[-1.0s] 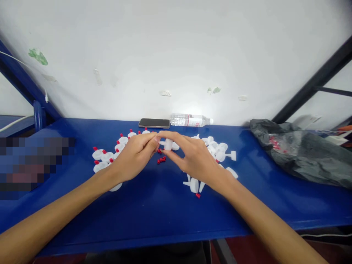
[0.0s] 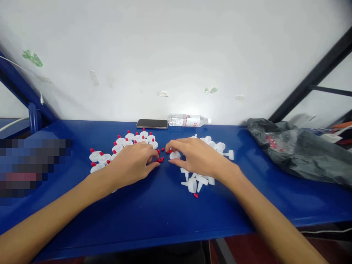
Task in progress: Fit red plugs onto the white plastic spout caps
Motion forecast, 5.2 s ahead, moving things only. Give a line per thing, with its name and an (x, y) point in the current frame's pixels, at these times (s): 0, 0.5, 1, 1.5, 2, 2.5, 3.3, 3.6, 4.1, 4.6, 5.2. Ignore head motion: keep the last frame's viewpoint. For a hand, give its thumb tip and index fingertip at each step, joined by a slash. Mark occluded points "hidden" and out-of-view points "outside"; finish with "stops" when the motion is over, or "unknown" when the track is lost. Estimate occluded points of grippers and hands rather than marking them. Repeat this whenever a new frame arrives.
white spout cap: (185, 172) (185, 172) (186, 171) (180, 165) (175, 159) (173, 149) (171, 146) (170, 145) (168, 150) (172, 154) (172, 170)
small red plug: hidden hidden hidden hidden (159, 156) (159, 153) (163, 148) (161, 146) (158, 151) (165, 149) (173, 165)
left hand: (158, 163)/(156, 162) (158, 161)/(156, 162) (157, 161)/(155, 163) (157, 162)/(157, 163) (157, 160)/(157, 160) (158, 156)/(156, 153) (164, 150)/(160, 150) (159, 147)/(155, 156) (154, 150)/(153, 158) (157, 151)/(154, 157) (157, 162)/(156, 162)
right hand: (173, 158)/(169, 154) (172, 154)/(171, 151) (179, 176)/(185, 172) (172, 164)/(184, 165) (169, 158)/(178, 159) (168, 155)/(170, 148) (168, 155)/(166, 145) (167, 154)/(167, 141) (164, 160)/(165, 146) (168, 160)/(160, 150) (169, 173)/(169, 166)

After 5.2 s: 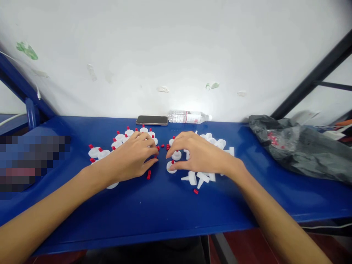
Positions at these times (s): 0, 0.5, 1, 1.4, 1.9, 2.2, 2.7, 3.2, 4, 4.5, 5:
white spout cap: (191, 178) (190, 177) (176, 148) (172, 147) (171, 141) (171, 139) (166, 145) (165, 144) (165, 144) (163, 141) (148, 153)
small red plug: (158, 148) (161, 148) (165, 147) (163, 143) (164, 142) (159, 138) (159, 144) (158, 143) hidden hidden hidden
left hand: (157, 159)/(155, 158) (157, 155)/(156, 156) (165, 147)/(164, 146) (166, 144)/(163, 144) (166, 144)/(164, 142) (162, 140)/(160, 149) (160, 144)/(147, 155) (161, 141)/(146, 154) (160, 140)/(147, 154) (157, 138)/(144, 149) (148, 149)/(137, 155)
right hand: (169, 170)/(169, 162) (192, 188)/(186, 177) (177, 155)/(171, 143) (173, 153)/(169, 142) (171, 148)/(169, 139) (168, 149)/(165, 126) (163, 153)/(161, 133) (162, 150)/(175, 141) (162, 149)/(185, 152) (162, 150)/(171, 140) (207, 186)/(195, 170)

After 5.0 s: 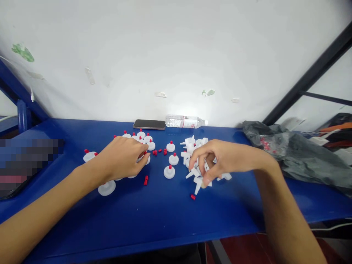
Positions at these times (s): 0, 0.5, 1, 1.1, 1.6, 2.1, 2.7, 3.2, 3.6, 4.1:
white spout cap: (199, 183) (197, 181) (186, 181) (181, 178) (173, 152) (173, 150) (169, 149) (165, 152) (166, 152) (149, 161)
small red plug: (146, 177) (146, 177) (148, 179) (150, 175) (162, 152) (162, 149) (159, 149) (155, 151) (158, 150) hidden
left hand: (146, 153)/(135, 160) (149, 162)/(149, 166) (143, 177)/(149, 182) (144, 175)/(149, 180) (164, 155)/(163, 154) (163, 148)/(163, 149) (159, 147)/(154, 161) (152, 149)/(152, 160) (158, 150)/(151, 161) (149, 163)/(135, 171)
right hand: (205, 192)/(193, 175) (203, 193)/(192, 182) (191, 193)/(182, 180) (187, 191)/(178, 178) (174, 160)/(172, 148) (174, 158)/(173, 146) (168, 158)/(167, 144) (161, 159)/(161, 146) (164, 159)/(162, 151) (197, 178)/(190, 166)

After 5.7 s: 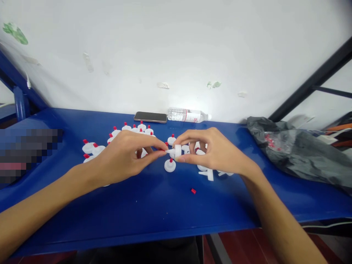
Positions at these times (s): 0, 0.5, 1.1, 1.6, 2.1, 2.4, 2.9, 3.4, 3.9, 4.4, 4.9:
white spout cap: (177, 152) (174, 145) (171, 151) (169, 151) (169, 141) (159, 148) (159, 153) (156, 157) (153, 159) (143, 156) (141, 156)
small red plug: (166, 151) (162, 145) (160, 151) (158, 150) (158, 148) (158, 147) (158, 146) (154, 150) (150, 151) (145, 151) (141, 151)
left hand: (165, 152)/(168, 152) (159, 148)/(160, 149) (148, 151)/(162, 153) (145, 149)/(160, 152) (161, 138)/(162, 139) (154, 145)/(153, 148) (155, 150)/(152, 155) (155, 154)/(152, 157) (153, 154)/(149, 157) (142, 147)/(143, 149) (148, 142)/(147, 145)
right hand: (177, 160)/(175, 149) (174, 156)/(170, 140) (171, 160)/(165, 144) (170, 157)/(162, 143) (172, 149)/(168, 134) (182, 136)/(174, 134) (179, 141)/(173, 140) (179, 141)/(173, 142) (180, 139)/(175, 139) (178, 142)/(174, 142) (176, 149)/(174, 151)

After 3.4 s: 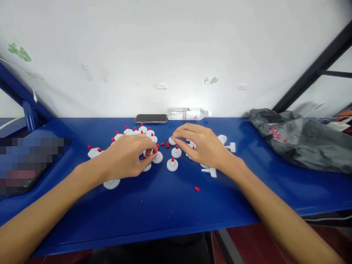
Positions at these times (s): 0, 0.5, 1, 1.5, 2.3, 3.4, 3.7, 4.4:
white spout cap: (176, 153) (176, 153) (176, 153) (176, 153) (175, 144) stops
white spout cap: (157, 157) (155, 159) (145, 157) (143, 157) (143, 157) hidden hidden hidden
small red plug: (177, 147) (177, 147) (177, 147) (177, 143) (176, 138) stops
small red plug: (155, 151) (151, 151) (146, 152) (142, 152) (142, 152) hidden hidden hidden
left hand: (156, 155)/(154, 157) (154, 155)/(150, 158) (143, 149)/(145, 150) (148, 143)/(148, 146) (148, 140)/(149, 141) (162, 164)/(161, 171) (154, 151)/(157, 152) (153, 148)/(153, 148)
right hand: (178, 140)/(173, 142) (179, 138)/(174, 138) (177, 141)/(174, 141) (177, 148)/(175, 151) (182, 137)/(175, 137) (187, 131)/(181, 131) (185, 136)/(180, 134) (178, 149)/(187, 146)

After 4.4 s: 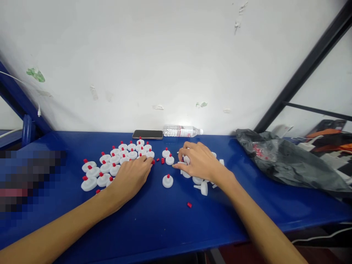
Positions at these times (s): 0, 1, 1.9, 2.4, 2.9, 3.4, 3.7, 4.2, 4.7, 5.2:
white spout cap: (186, 160) (168, 154) (167, 161) (166, 164) (165, 165) (165, 157) (155, 162) (147, 167) hidden hidden
white spout cap: hidden hidden hidden hidden hidden hidden (186, 172) (186, 172) (183, 171) (177, 172)
small red plug: (153, 162) (161, 162) (158, 162) (157, 165) (156, 167) (157, 158) (149, 156) hidden hidden hidden
left hand: (149, 164)/(149, 163) (159, 166)/(163, 161) (157, 163)/(159, 167) (154, 167)/(153, 176) (150, 168)/(154, 176) (155, 161)/(159, 161) (150, 159)/(152, 160) (145, 163)/(143, 167) (153, 167)/(153, 165) (152, 166)/(153, 168)
right hand: (173, 165)/(181, 162) (167, 158)/(164, 148) (162, 170)/(164, 159) (162, 173)/(162, 163) (160, 175)/(164, 166) (160, 166)/(162, 154) (172, 152)/(169, 152) (177, 157)/(182, 161) (178, 167)/(188, 169) (176, 179)/(179, 170)

